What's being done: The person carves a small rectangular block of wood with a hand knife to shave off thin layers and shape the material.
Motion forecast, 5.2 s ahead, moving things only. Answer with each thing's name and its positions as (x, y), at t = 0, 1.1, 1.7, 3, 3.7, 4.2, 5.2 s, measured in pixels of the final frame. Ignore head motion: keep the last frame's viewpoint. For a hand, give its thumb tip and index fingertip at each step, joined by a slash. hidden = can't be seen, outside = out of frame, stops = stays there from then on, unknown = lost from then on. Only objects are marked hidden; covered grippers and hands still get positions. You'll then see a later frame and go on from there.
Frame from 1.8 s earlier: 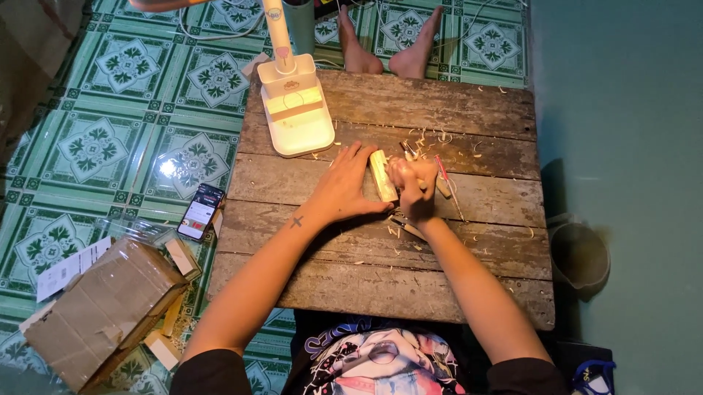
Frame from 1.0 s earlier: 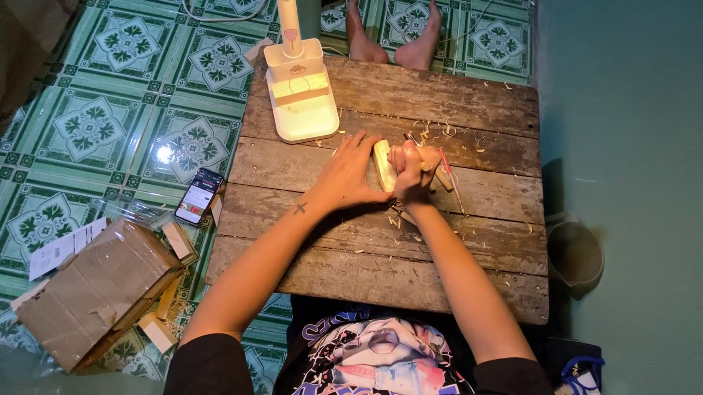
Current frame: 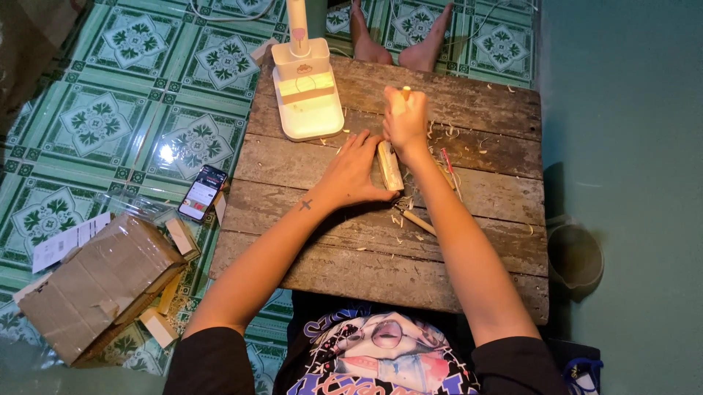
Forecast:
wooden-handled carving knife: (400, 117) (400, 117) (406, 143) (408, 143) (400, 146) (404, 142) (417, 158)
right hand: (387, 85)/(393, 119) (388, 84)/(399, 114) (406, 113)/(400, 149) (404, 115)/(405, 153) (396, 113)/(394, 152) (400, 110)/(399, 149) (415, 136)/(413, 169)

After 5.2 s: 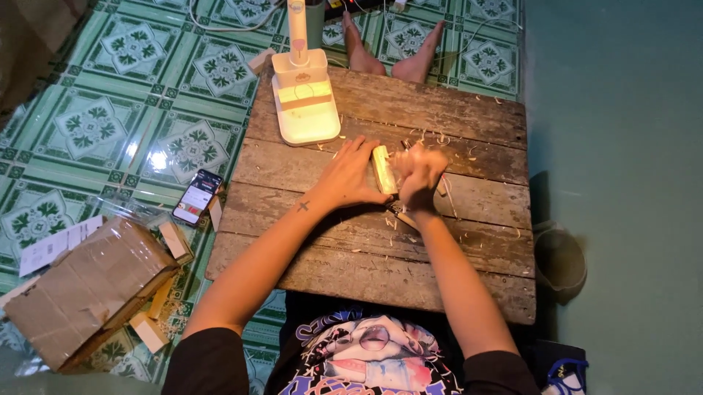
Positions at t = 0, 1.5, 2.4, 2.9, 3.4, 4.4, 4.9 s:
wooden-handled carving knife: (414, 165) (413, 149) (407, 157) (411, 146) (412, 144) (406, 159) (412, 143)
right hand: (413, 143)/(410, 175) (424, 120)/(413, 157) (426, 134)/(406, 163) (426, 115)/(410, 152) (426, 114)/(413, 148) (432, 151)/(411, 151) (423, 110)/(411, 143)

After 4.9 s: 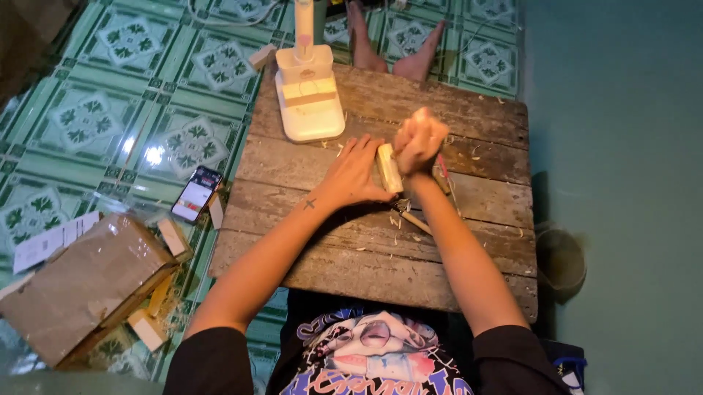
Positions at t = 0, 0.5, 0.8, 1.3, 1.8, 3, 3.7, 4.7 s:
wooden-handled carving knife: (415, 138) (412, 140) (412, 145) (412, 173) (408, 176) (403, 123) (406, 179) (404, 181)
right hand: (427, 106)/(415, 139) (412, 108)/(410, 147) (408, 119)/(409, 155) (406, 166)/(407, 193) (417, 181)/(409, 207) (395, 95)/(400, 131) (412, 184)/(408, 209) (397, 199)/(405, 218)

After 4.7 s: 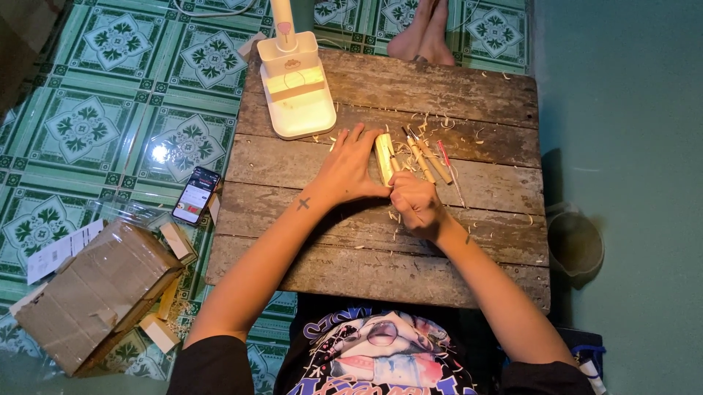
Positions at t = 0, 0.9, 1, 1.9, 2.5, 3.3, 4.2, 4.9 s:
wooden-handled carving knife: (400, 173) (399, 174) (398, 173) (401, 138) (382, 111) (435, 129) (457, 160) (460, 126)
left hand: (391, 195)/(380, 131) (389, 194)/(380, 131) (389, 195)/(379, 131) (388, 193)/(378, 131) (386, 193)/(375, 135) (387, 194)/(382, 129) (379, 162)/(389, 147) (397, 189)/(379, 121)
right hand: (393, 193)/(403, 211) (388, 200)/(404, 214) (390, 196)/(405, 214) (396, 111)/(405, 153) (363, 53)/(373, 78) (460, 84)/(461, 94) (524, 131)/(513, 135) (456, 117)/(457, 93)

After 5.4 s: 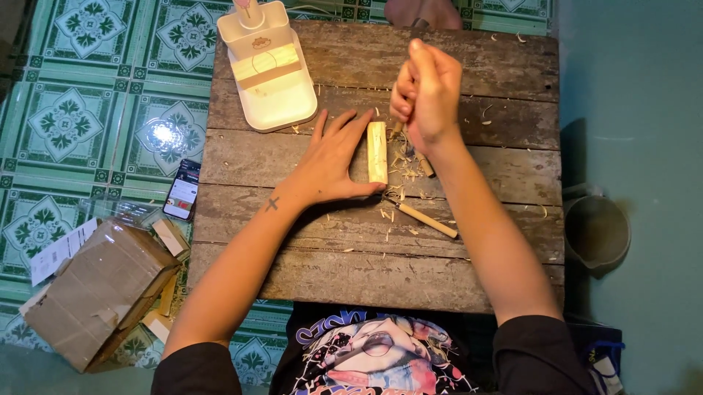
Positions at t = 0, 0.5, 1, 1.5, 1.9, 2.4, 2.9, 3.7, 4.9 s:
wooden-handled carving knife: (404, 108) (395, 99) (391, 97) (389, 99) (386, 113) (391, 134) (380, 112) (391, 136) (389, 113)
right hand: (413, 48)/(418, 83) (392, 52)/(398, 84) (380, 58)/(386, 87) (379, 59)/(380, 92) (374, 79)/(390, 118) (388, 109)/(403, 149) (374, 75)/(385, 119) (388, 113)/(392, 154) (387, 70)/(390, 115)

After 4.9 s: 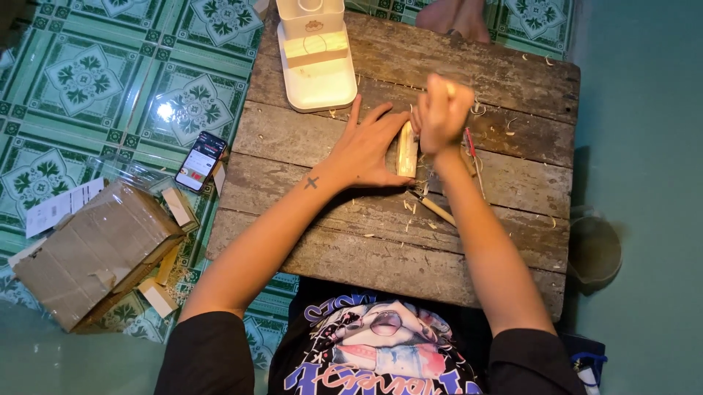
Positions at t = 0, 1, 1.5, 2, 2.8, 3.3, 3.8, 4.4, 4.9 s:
wooden-handled carving knife: (433, 110) (434, 109) (433, 119) (419, 148) (416, 165) (415, 169) (443, 133) (442, 113) (438, 115)
right hand: (439, 69)/(432, 112) (440, 73)/(436, 112) (436, 91)/(436, 131) (412, 154)/(407, 157) (398, 183)/(411, 190) (389, 197)/(401, 199) (445, 121)/(449, 153) (440, 73)/(449, 117) (435, 73)/(439, 117)

